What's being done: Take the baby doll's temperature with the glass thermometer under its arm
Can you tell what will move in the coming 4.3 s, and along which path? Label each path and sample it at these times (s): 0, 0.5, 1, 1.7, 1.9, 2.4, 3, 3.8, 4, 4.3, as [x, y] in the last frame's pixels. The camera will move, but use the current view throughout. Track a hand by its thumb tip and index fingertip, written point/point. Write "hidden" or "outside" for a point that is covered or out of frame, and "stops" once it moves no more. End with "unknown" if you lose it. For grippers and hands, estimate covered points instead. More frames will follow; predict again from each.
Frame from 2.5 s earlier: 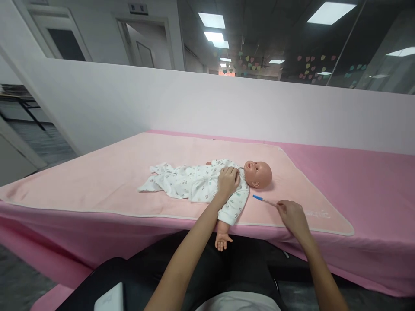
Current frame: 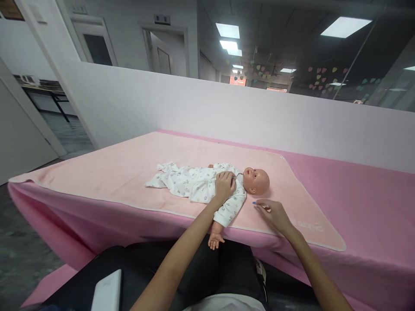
left hand: [233, 179]/[235, 179] [233, 179]/[235, 178] [233, 178]/[234, 178] [232, 178]/[234, 178] [233, 178]/[234, 178] [232, 178]/[234, 177] [232, 179]/[234, 177] [228, 179]/[229, 178] [221, 182]/[223, 180] [221, 183]/[223, 182]
right hand: [260, 203]/[256, 203] [262, 216]/[254, 207] [237, 179]/[231, 172] [238, 179]/[234, 173] [238, 179]/[233, 174] [236, 179]/[232, 175] [236, 179]/[235, 173] stops

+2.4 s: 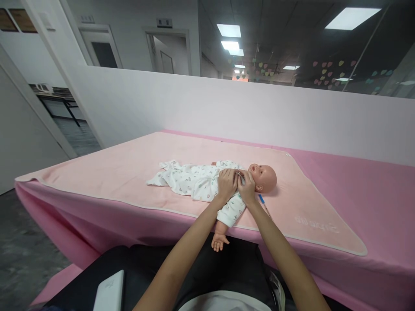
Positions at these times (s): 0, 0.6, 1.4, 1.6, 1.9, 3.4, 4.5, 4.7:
left hand: [236, 174]/[238, 174] [236, 175]/[239, 174] [232, 176]/[233, 175] [225, 179]/[227, 176] stops

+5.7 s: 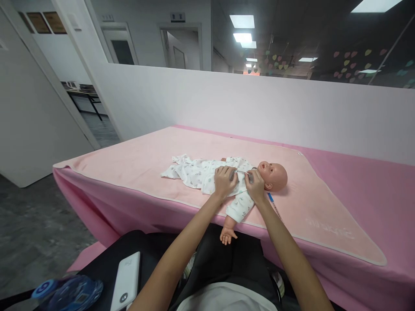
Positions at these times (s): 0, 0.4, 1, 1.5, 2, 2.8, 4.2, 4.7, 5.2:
glass thermometer with blue end: [274, 206] [274, 206] [274, 206] [274, 206] [274, 206] [274, 206] [275, 209] [259, 156] hidden
doll's white patterned onesie: [213, 176] [214, 176] [213, 177] [215, 178] [215, 178] [215, 178] [219, 176] [219, 177] [221, 172]
left hand: [235, 173]/[236, 171] [236, 172]/[237, 171] [234, 174]/[237, 173] [219, 174]/[221, 174] [218, 173]/[221, 173] [219, 175]/[221, 176] [239, 168]/[241, 172] [235, 150]/[240, 149] [248, 149]/[245, 150]
right hand: [247, 175]/[245, 175] [247, 175]/[244, 175] [247, 174]/[245, 175] [247, 174]/[246, 174] [247, 174]/[246, 175] [248, 173]/[246, 174] [287, 222]/[284, 222] [271, 161]/[270, 166] unknown

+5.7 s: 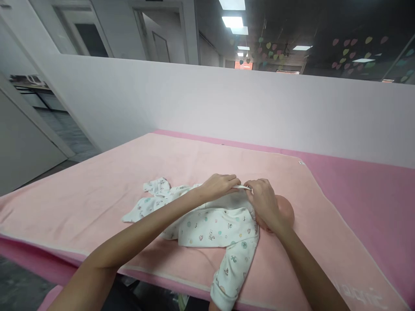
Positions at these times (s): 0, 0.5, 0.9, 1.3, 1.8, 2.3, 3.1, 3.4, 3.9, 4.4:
left hand: [237, 189]/[237, 186] [191, 213]/[196, 217] [226, 181]/[229, 178] [231, 179]/[226, 185] [232, 182]/[226, 186] [228, 179]/[224, 183] [226, 183]/[223, 187] stops
right hand: [249, 188]/[244, 190] [249, 204]/[248, 214] [269, 193]/[267, 200] [276, 191]/[271, 195] [282, 200]/[273, 200] [280, 194]/[274, 193] [288, 196]/[282, 191] [288, 199]/[277, 197] [296, 197]/[295, 184] [290, 201]/[288, 185]

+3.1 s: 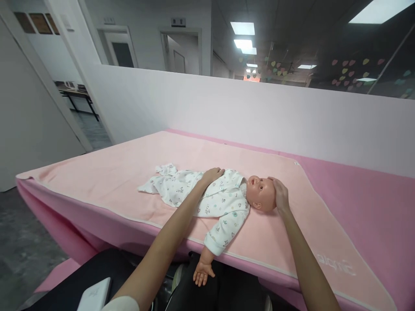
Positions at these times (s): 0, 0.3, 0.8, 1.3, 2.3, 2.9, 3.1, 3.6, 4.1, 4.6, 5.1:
glass thermometer with blue end: hidden hidden hidden hidden hidden hidden hidden hidden [245, 136] [238, 168] [280, 232]
left hand: [224, 170]/[222, 175] [224, 170]/[221, 175] [224, 170]/[222, 174] [224, 170]/[222, 174] [226, 166]/[226, 161] [232, 174]/[232, 178] [228, 169]/[226, 177] [229, 170]/[227, 176] [241, 187]/[243, 187] [238, 181]/[240, 180] [236, 181]/[239, 180]
right hand: [275, 180]/[271, 177] [274, 181]/[266, 181] [281, 180]/[283, 172] [276, 184]/[277, 173] [277, 187]/[274, 181] [265, 176]/[260, 172] [234, 172]/[235, 175] [242, 172]/[238, 174] [271, 141]/[271, 137] [264, 170]/[264, 164] [293, 239]/[292, 237]

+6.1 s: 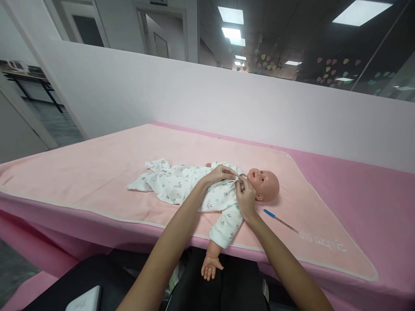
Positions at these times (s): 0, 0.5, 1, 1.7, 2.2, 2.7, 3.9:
left hand: [237, 179]/[239, 177] [236, 182]/[237, 182] [237, 180]/[237, 182] [238, 183]/[240, 177] [235, 182]/[240, 174] [221, 178]/[223, 175] [219, 179]/[223, 179]
right hand: [238, 182]/[236, 178] [237, 182]/[235, 182] [239, 182]/[235, 183] [241, 181]/[237, 181] [240, 182]/[236, 180] [223, 181]/[219, 183] [222, 180]/[218, 179]

